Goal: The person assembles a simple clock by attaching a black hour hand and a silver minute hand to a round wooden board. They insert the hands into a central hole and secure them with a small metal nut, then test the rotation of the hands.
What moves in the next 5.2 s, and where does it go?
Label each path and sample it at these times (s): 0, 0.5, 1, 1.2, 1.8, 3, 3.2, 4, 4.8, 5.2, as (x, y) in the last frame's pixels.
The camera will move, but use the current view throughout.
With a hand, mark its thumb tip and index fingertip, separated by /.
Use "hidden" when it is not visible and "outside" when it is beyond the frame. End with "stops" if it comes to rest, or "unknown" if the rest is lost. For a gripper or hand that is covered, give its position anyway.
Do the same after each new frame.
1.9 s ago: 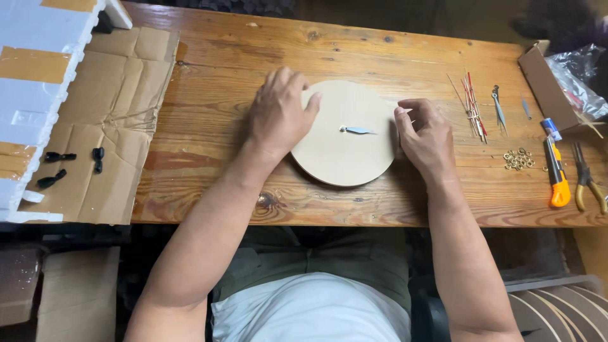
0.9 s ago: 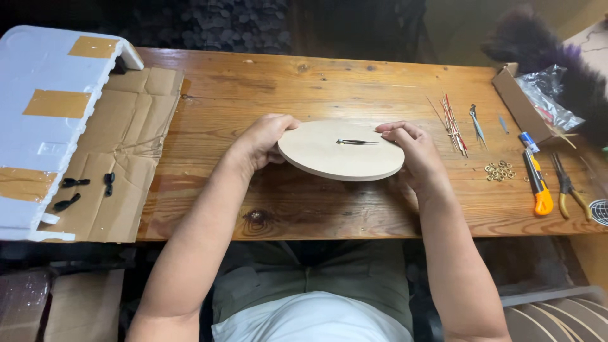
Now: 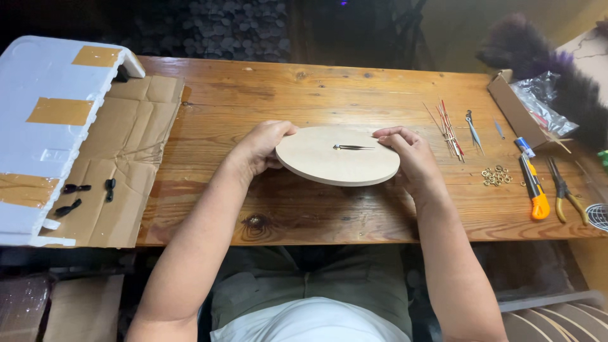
round wooden clock board with hour hand: (337, 155) (338, 156) (350, 150) (353, 162) (352, 134) (351, 135) (352, 136) (347, 138) stops
left hand: (296, 132)/(300, 136) (297, 129)/(300, 132) (309, 125)/(309, 130) (329, 126)/(336, 129) (334, 118)/(335, 130) (332, 118)/(331, 132) (332, 119)/(331, 132) (319, 118)/(325, 122) (300, 117)/(308, 121) (300, 116)/(311, 119)
right hand: (382, 140)/(378, 135) (381, 138)/(378, 133) (392, 138)/(394, 118) (393, 138)/(395, 113) (368, 142)/(404, 99) (360, 142)/(398, 100) (359, 142)/(397, 101) (378, 137)/(399, 107) (412, 118)/(384, 114) (412, 117)/(380, 116)

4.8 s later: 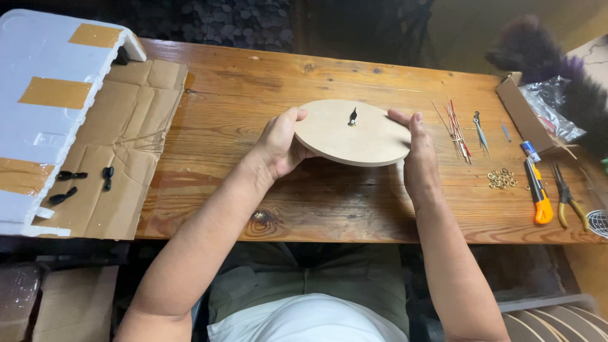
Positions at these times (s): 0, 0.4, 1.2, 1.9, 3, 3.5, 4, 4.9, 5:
round wooden clock board with hour hand: (352, 132) (353, 132) (354, 131) (351, 131) (332, 128) (333, 140) (330, 144) stops
left hand: (309, 110)/(315, 115) (310, 110)/(319, 114) (309, 112)/(322, 113) (307, 110)/(315, 113) (293, 104)/(287, 98) (292, 113)/(286, 114) (282, 108)/(276, 113) (287, 111)/(282, 114) (287, 112)/(283, 113)
right hand: (425, 117)/(395, 112) (425, 116)/(390, 114) (426, 115)/(388, 115) (417, 114)/(389, 109) (379, 139)/(383, 137) (383, 140)/(381, 148) (404, 139)/(403, 142) (482, 140)/(486, 144) (481, 141)/(485, 145)

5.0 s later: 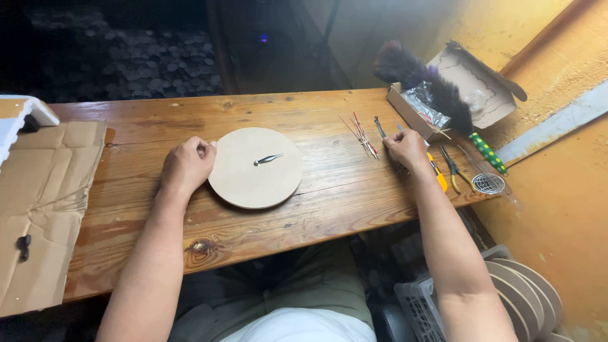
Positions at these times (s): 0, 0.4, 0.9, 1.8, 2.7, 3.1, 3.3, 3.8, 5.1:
long silver-black minute hand: (383, 132) (389, 120) (298, 135) (255, 142) (260, 146) (261, 146) (262, 145) (261, 145) (263, 151)
left hand: (210, 147)/(208, 150) (207, 144)/(207, 149) (236, 144)/(230, 135) (238, 144)/(239, 144) (245, 147)/(245, 148) (245, 147)/(245, 148) (246, 147)/(245, 149) (247, 147)/(246, 150) (258, 153)/(256, 154)
right hand: (384, 141)/(389, 143) (392, 127)/(398, 126) (305, 143)/(305, 142) (302, 145)/(308, 133) (269, 144)/(271, 142) (270, 143)/(272, 143) (274, 142)/(274, 142) (273, 143)/(274, 143) (269, 150)/(268, 150)

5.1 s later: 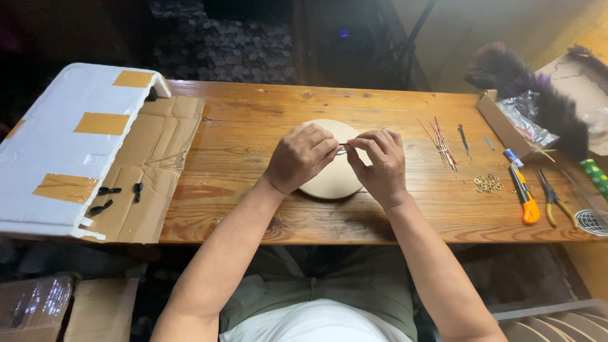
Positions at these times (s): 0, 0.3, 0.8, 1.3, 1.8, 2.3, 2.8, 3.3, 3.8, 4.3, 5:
left hand: (339, 144)/(337, 145) (336, 143)/(333, 143) (335, 142)/(331, 144) (335, 144)/(334, 143) (338, 145)/(335, 146) (337, 144)/(334, 145) (330, 142)/(329, 137) (330, 147)/(331, 146) (327, 141)/(326, 142) (321, 136)/(321, 138) (327, 141)/(327, 142)
right hand: (349, 143)/(349, 143) (353, 143)/(353, 140) (356, 149)/(359, 132) (353, 146)/(351, 142) (349, 145)/(350, 144) (351, 144)/(350, 142) (357, 144)/(354, 144) (357, 144)/(353, 142) (370, 141)/(368, 136) (400, 131)/(392, 127) (359, 144)/(362, 141)

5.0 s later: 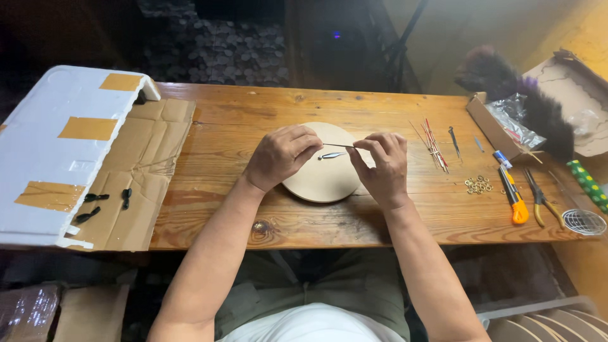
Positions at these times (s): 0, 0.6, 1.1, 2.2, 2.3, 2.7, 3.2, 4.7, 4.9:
left hand: (320, 145)/(319, 146) (320, 145)/(318, 146) (319, 146)/(319, 146) (323, 147)/(323, 148) (324, 149)/(324, 151) (323, 150)/(320, 146) (322, 151)/(324, 151) (317, 154)/(318, 153) (310, 157)/(310, 151)
right hand: (351, 147)/(354, 144) (352, 145)/(354, 146) (354, 146)/(355, 145) (347, 151)/(347, 146) (349, 150)/(347, 147) (352, 149)/(349, 149) (349, 151)/(346, 151) (338, 157)/(335, 154) (337, 158)/(334, 154)

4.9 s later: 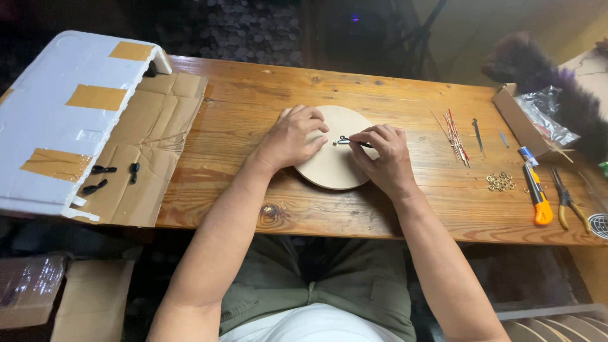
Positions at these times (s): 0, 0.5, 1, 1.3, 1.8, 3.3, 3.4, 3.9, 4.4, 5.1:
left hand: (325, 141)/(325, 134) (326, 149)/(325, 139) (326, 149)/(323, 143) (327, 149)/(322, 144) (329, 153)/(333, 146) (330, 149)/(332, 147) stops
right hand: (354, 143)/(352, 139) (348, 146)/(346, 142) (348, 147)/(344, 144) stops

